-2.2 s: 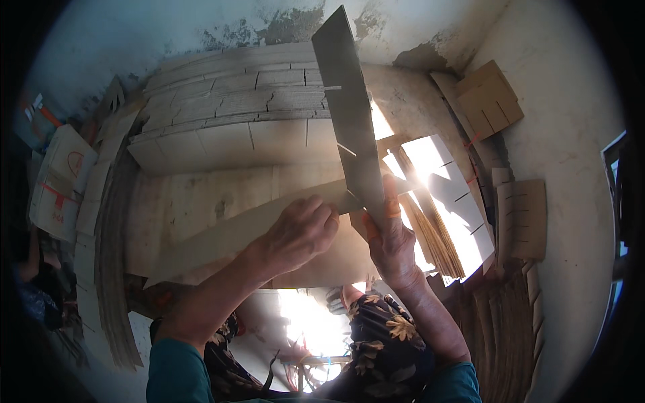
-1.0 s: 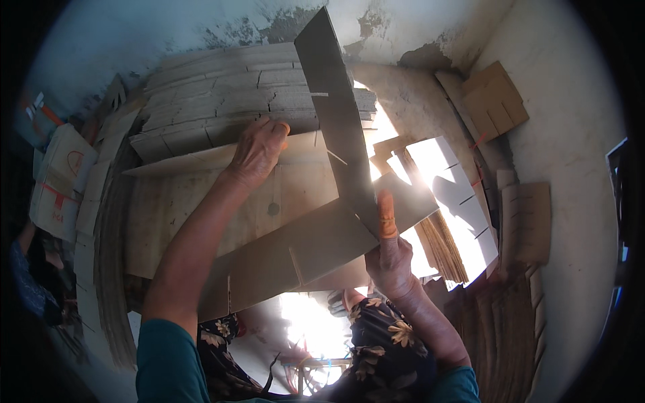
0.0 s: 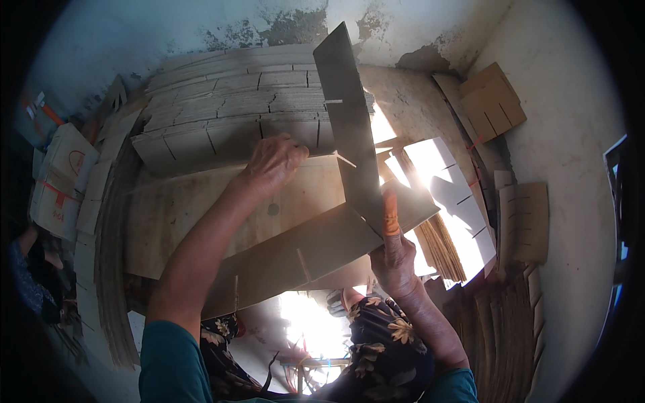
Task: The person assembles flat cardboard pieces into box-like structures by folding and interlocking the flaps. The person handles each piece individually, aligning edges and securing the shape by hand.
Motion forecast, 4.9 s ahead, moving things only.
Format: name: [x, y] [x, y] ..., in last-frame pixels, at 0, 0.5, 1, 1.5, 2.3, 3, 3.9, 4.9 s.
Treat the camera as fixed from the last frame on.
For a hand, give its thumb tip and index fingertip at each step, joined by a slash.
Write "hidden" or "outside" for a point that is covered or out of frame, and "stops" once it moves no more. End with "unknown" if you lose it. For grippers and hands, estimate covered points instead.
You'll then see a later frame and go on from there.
short slotted cardboard strip: [351, 129] [344, 138] [346, 142] [340, 141] [345, 150] [342, 201] [354, 213] hidden
long slotted cardboard strip: [300, 254] [304, 253] [303, 251] [302, 255] [305, 272] [290, 284] [285, 279] [259, 292]
long slotted cardboard strip: [257, 166] [263, 186] [284, 196] [297, 204] [300, 221] [286, 242] [285, 238] [244, 252]
long slotted cardboard strip: [237, 139] [237, 139] [237, 139] [249, 144] [273, 143] [263, 218] [256, 220] [217, 235]
short slotted cardboard strip: [453, 204] [453, 204] [453, 204] [453, 204] [453, 204] [453, 204] [451, 189] [331, 190]
left hand: [292, 159]/[298, 156] [309, 180]/[316, 176] [321, 194]/[329, 182] [283, 129]/[281, 116] [295, 137]/[301, 136] [275, 222]/[266, 189] [271, 285]/[268, 264] [275, 283]/[275, 278]
right hand: [370, 232]/[391, 193] [373, 240]/[380, 192] [377, 237]/[371, 188] [369, 244]/[373, 200] [381, 251]/[380, 210] [398, 252]/[405, 208] [450, 247]/[468, 239] [394, 277]/[395, 217]

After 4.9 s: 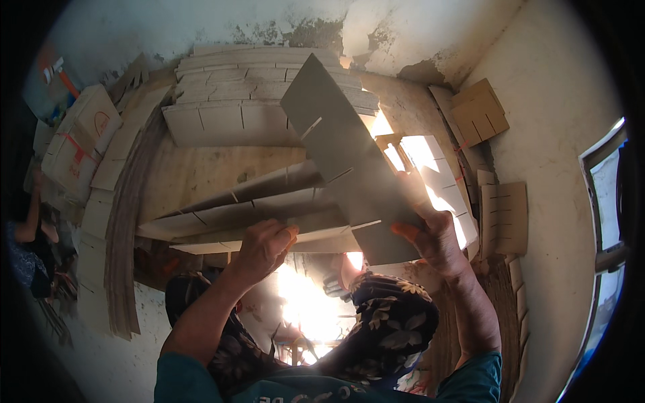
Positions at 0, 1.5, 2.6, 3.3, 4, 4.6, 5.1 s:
short slotted cardboard strip: hidden hidden [346, 166] [349, 168] [353, 170] [353, 170] [357, 180]
long slotted cardboard strip: [282, 242] [281, 246] [281, 246] [290, 241] [290, 234] [290, 234] [306, 235]
long slotted cardboard strip: [267, 212] [262, 217] [267, 223] [270, 214] [283, 207] [283, 204] [296, 200]
long slotted cardboard strip: [252, 188] [246, 197] [252, 177] [258, 168] [258, 168] [258, 168] [284, 168]
short slotted cardboard strip: [348, 161] [331, 176] [316, 183] [315, 180] [314, 184] [313, 195] [307, 198]
left hand: [293, 240]/[294, 233] [266, 213]/[268, 214] [257, 169]/[258, 169] [298, 243]/[296, 231] [294, 216]/[288, 200] [266, 206]/[267, 202] [248, 212]/[249, 189]
right hand: [396, 230]/[398, 178] [387, 227]/[377, 177] [370, 236]/[359, 184] [358, 234]/[344, 178] [356, 242]/[342, 190] [344, 246]/[334, 200] [431, 232]/[457, 220]

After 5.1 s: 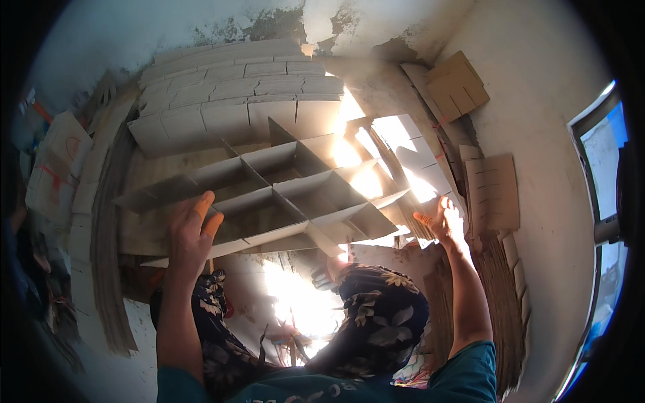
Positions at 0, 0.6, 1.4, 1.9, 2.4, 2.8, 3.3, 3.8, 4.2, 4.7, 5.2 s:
short slotted cardboard strip: [324, 171] [324, 165] [295, 146] [295, 149] [307, 158] [301, 151] [330, 169] [327, 168] [311, 160] [294, 151] [291, 154]
long slotted cardboard strip: [277, 235] [268, 237] [248, 241] [246, 239] [249, 240] [256, 236] [272, 229] [264, 232] [251, 236] [207, 250] [206, 252]
long slotted cardboard strip: [267, 198] [257, 202] [217, 208] [218, 206] [220, 203] [232, 206] [251, 198] [248, 198] [232, 203] [175, 217] [173, 219]
long slotted cardboard strip: [242, 168] [223, 177] [173, 190] [170, 192] [172, 187] [190, 184] [218, 175] [215, 178] [191, 185] [134, 207] [133, 209]
short slotted cardboard strip: [277, 194] [282, 191] hidden hidden [253, 173] [263, 175] [281, 182] [285, 183] [263, 167] [246, 163] [223, 152]
short slotted cardboard strip: [418, 166] [425, 156] [185, 202] [176, 198] [195, 204] [216, 206] [223, 203] [224, 200] [220, 200] hidden hidden
short slotted cardboard strip: hidden hidden [410, 172] [410, 172] [410, 172] [410, 172] [410, 172] [419, 153] [203, 157] [142, 214] [142, 212]
left hand: [217, 217]/[213, 193] [223, 249]/[211, 225] [231, 247]/[227, 240] [234, 243]/[231, 237] [230, 242]/[227, 245] [230, 246]/[224, 229] [209, 245]/[198, 226] [193, 253]/[180, 231] [190, 253]/[184, 241] [194, 249]/[190, 240] [194, 250]/[192, 243]
right hand: [417, 216]/[444, 200] [438, 200]/[443, 192] [294, 226]/[268, 179] [283, 222]/[255, 177] [276, 238]/[249, 192] [305, 209]/[298, 178] [420, 207]/[429, 201] [433, 191]/[438, 191] [338, 181]/[329, 124] [210, 226]/[186, 180] [199, 216]/[185, 197]

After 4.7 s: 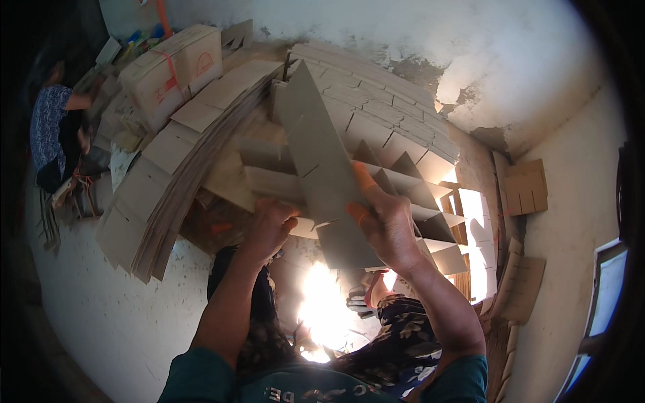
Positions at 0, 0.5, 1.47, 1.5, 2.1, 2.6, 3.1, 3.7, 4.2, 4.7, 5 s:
long slotted cardboard strip: [307, 228] [307, 229] [357, 239] [358, 238] [345, 221] [333, 215] [189, 121] hidden hidden hidden hidden
long slotted cardboard strip: [282, 185] [280, 185] [346, 198] [347, 197] [344, 198] hidden hidden hidden hidden hidden hidden
long slotted cardboard strip: [272, 156] [273, 158] [335, 171] [337, 169] [342, 178] hidden hidden hidden hidden hidden hidden
short slotted cardboard strip: [381, 176] [370, 159] [392, 194] [393, 193] hidden hidden hidden hidden hidden hidden hidden
short slotted cardboard strip: [328, 171] [323, 169] [296, 183] [297, 181] hidden hidden hidden hidden hidden hidden hidden
short slotted cardboard strip: [480, 240] [480, 240] [480, 240] [480, 240] [480, 240] [480, 240] [480, 240] [480, 240] [476, 242] [511, 209] [494, 183]
left hand: [294, 221]/[296, 212] [295, 222]/[297, 215] [294, 221]/[297, 205] [297, 219]/[299, 200] [309, 209]/[315, 165] [310, 199]/[325, 181] [188, 159]/[181, 132] [278, 190]/[280, 166] [372, 177]/[383, 160] [389, 149]/[398, 134] [392, 143]/[400, 136]
right hand: [358, 211]/[360, 166] [350, 198]/[348, 178] [317, 216]/[313, 200] [321, 211]/[317, 194] [380, 205]/[399, 184] [371, 233]/[377, 220] [456, 266]/[469, 247] [462, 327]/[473, 321] [458, 283]/[465, 280] [494, 268]/[499, 263] [473, 245]/[484, 234]

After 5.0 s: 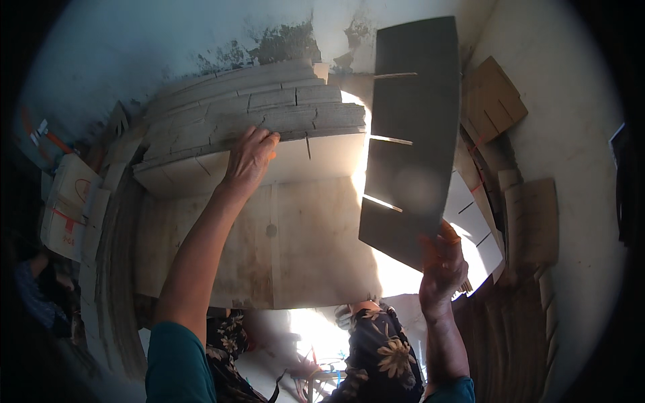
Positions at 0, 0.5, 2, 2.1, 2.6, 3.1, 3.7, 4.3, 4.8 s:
short slotted cardboard strip: [411, 146] [371, 128] [338, 141] [336, 144] [356, 135] [342, 133] [348, 142] [338, 149] [325, 161]
long slotted cardboard strip: [252, 164] [251, 183] [272, 235] [270, 238] [303, 251] [301, 254] [305, 262] [301, 265] [300, 279]
long slotted cardboard strip: hidden hidden [248, 169] [248, 169] [248, 169] [250, 172] [289, 203] [292, 218] [288, 231]
left hand: [270, 153]/[272, 141] [286, 171]/[287, 168] [320, 243]/[332, 224] [322, 247]/[333, 228] [301, 183]/[296, 150] [282, 157]/[285, 150] [315, 201]/[325, 195] [275, 155]/[271, 129] [276, 150]/[277, 141]
right hand: [427, 246]/[438, 222] [393, 228]/[412, 197] [379, 245]/[384, 200] [378, 241]/[387, 196] [377, 238]/[389, 201] [370, 238]/[378, 207] [373, 249]/[378, 210] [371, 258]/[370, 227] [366, 264]/[363, 233]

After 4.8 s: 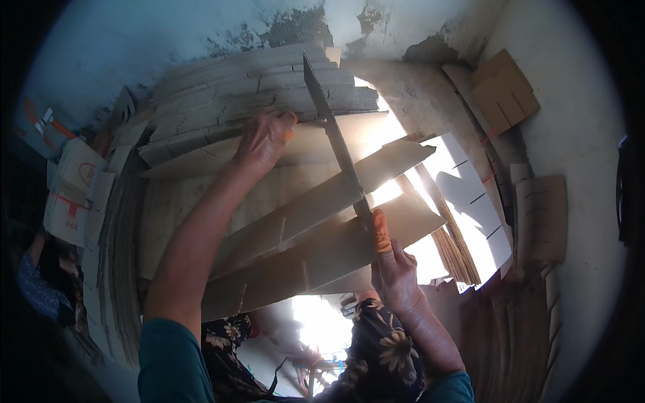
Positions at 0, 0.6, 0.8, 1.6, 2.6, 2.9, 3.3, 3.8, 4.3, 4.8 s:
short slotted cardboard strip: [338, 143] [349, 151] [357, 163] [364, 225] [368, 213] [363, 209] [357, 203] [349, 195] [355, 200] [363, 217]
long slotted cardboard strip: [307, 264] [314, 282] [318, 285] [309, 304] [277, 287] [273, 295] [273, 295] [281, 290] [286, 286] [287, 289]
long slotted cardboard strip: [297, 214] [301, 232] [305, 237] [287, 263] [262, 255] [251, 255] [245, 257] [251, 248] [258, 243] [268, 252]
long slotted cardboard strip: [262, 149] [268, 152] [281, 169] [262, 227] [242, 227] [230, 234] [224, 235] [231, 217] [233, 209] [241, 217]
short slotted cardboard strip: [469, 201] [469, 201] [469, 201] [469, 201] [482, 143] [331, 188] [328, 211] [311, 222] [308, 214] [307, 226]
left hand: [288, 132]/[289, 123] [298, 139]/[300, 135] [303, 159]/[307, 156] [269, 311]/[259, 277] [268, 294]/[263, 278] [273, 294]/[271, 285] [275, 293]/[272, 291] [281, 289]/[279, 281] [274, 284]/[273, 277] [257, 291]/[247, 274]
right hand: [377, 252]/[375, 219] [388, 269]/[394, 232] [396, 274]/[397, 232] [463, 252]/[497, 228] [510, 233]/[517, 199] [441, 289]/[431, 241] [406, 291]/[388, 247] [363, 284]/[341, 243] [359, 291]/[338, 238] [465, 235]/[486, 215]

